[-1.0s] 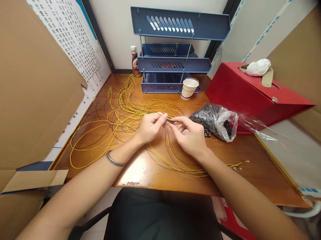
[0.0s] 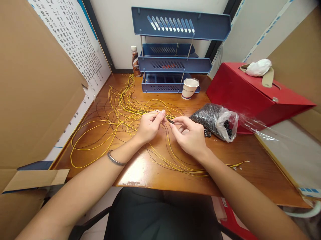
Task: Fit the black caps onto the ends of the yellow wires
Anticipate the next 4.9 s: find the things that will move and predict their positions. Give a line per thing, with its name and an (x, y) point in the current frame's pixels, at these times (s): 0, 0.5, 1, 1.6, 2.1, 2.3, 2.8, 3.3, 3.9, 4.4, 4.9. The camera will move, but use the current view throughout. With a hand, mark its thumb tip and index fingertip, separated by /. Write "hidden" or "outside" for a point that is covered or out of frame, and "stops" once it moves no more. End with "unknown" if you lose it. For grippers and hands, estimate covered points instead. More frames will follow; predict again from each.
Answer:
left hand: (167, 111)/(166, 124) (172, 116)/(169, 123) (173, 117)/(169, 123) (171, 114)/(168, 126) (171, 113)/(166, 126) (172, 114)/(166, 126) (172, 114)/(165, 126) (172, 115)/(166, 127) (173, 117)/(170, 120) (175, 120)/(172, 119) (175, 120)/(171, 121)

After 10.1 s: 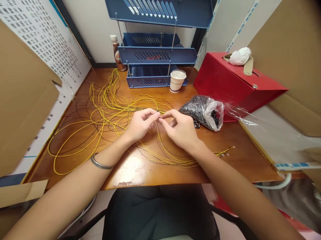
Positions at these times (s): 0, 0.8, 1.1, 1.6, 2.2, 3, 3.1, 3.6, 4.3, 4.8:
left hand: (162, 114)/(160, 121) (162, 118)/(158, 126) (161, 115)/(157, 123) (159, 114)/(155, 125) (159, 115)/(156, 129) stops

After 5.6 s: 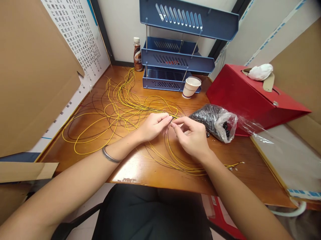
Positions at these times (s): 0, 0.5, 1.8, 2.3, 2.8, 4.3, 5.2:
black cap: (172, 121) (173, 120) (176, 121) (217, 114) (219, 148) (220, 150) (236, 161)
yellow and brown wire pair: (169, 119) (170, 119) (171, 120) (182, 111) (177, 116) (182, 113) (184, 114)
left hand: (174, 118)/(168, 130) (174, 119)/(169, 132) (178, 114)/(167, 128) (166, 106)/(162, 116) (177, 112)/(169, 124) (168, 108)/(161, 120) (170, 109)/(167, 126)
right hand: (173, 125)/(171, 127) (172, 125)/(173, 123) (169, 125)/(171, 125) (208, 112)/(207, 114) (177, 116)/(176, 121) (198, 108)/(192, 123) (201, 106)/(195, 122)

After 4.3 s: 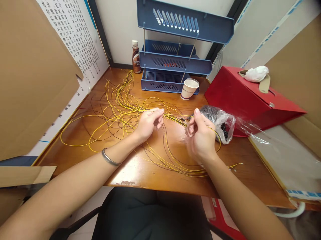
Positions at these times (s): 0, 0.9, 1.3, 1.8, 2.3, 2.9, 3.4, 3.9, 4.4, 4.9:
black cap: (217, 152) (238, 165) stops
yellow and brown wire pair: (180, 115) (182, 116) (176, 118) (176, 118) (181, 116) (176, 120) (178, 118) (177, 118) (174, 121) (176, 117)
left hand: (166, 110)/(159, 122) (168, 112)/(165, 128) (173, 117)/(169, 133) (173, 118)/(168, 134) (168, 113)/(165, 129) (174, 120)/(168, 137) (167, 111)/(164, 129) (164, 111)/(161, 128) (173, 118)/(166, 134) (165, 110)/(161, 124)
right hand: (196, 110)/(190, 125) (199, 108)/(193, 124) (177, 115)/(178, 129) (181, 115)/(181, 125) (193, 110)/(191, 125) (176, 117)/(178, 131) (188, 114)/(187, 128) (187, 118)/(187, 132) (175, 119)/(177, 133) (183, 113)/(184, 132)

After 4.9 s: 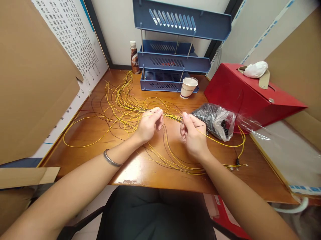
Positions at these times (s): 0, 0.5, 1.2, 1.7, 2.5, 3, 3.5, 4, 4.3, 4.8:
left hand: (164, 109)/(160, 123) (167, 111)/(162, 129) (164, 105)/(159, 124) (166, 107)/(161, 126) (163, 104)/(161, 120) (163, 105)/(161, 119) (172, 112)/(167, 126) (174, 115)/(168, 130) stops
right hand: (182, 111)/(184, 130) (176, 115)/(178, 137) (182, 116)/(183, 135) (179, 115)/(178, 135) (180, 114)/(182, 134) (180, 117)/(182, 133) (177, 117)/(179, 132) (174, 119)/(175, 133) stops

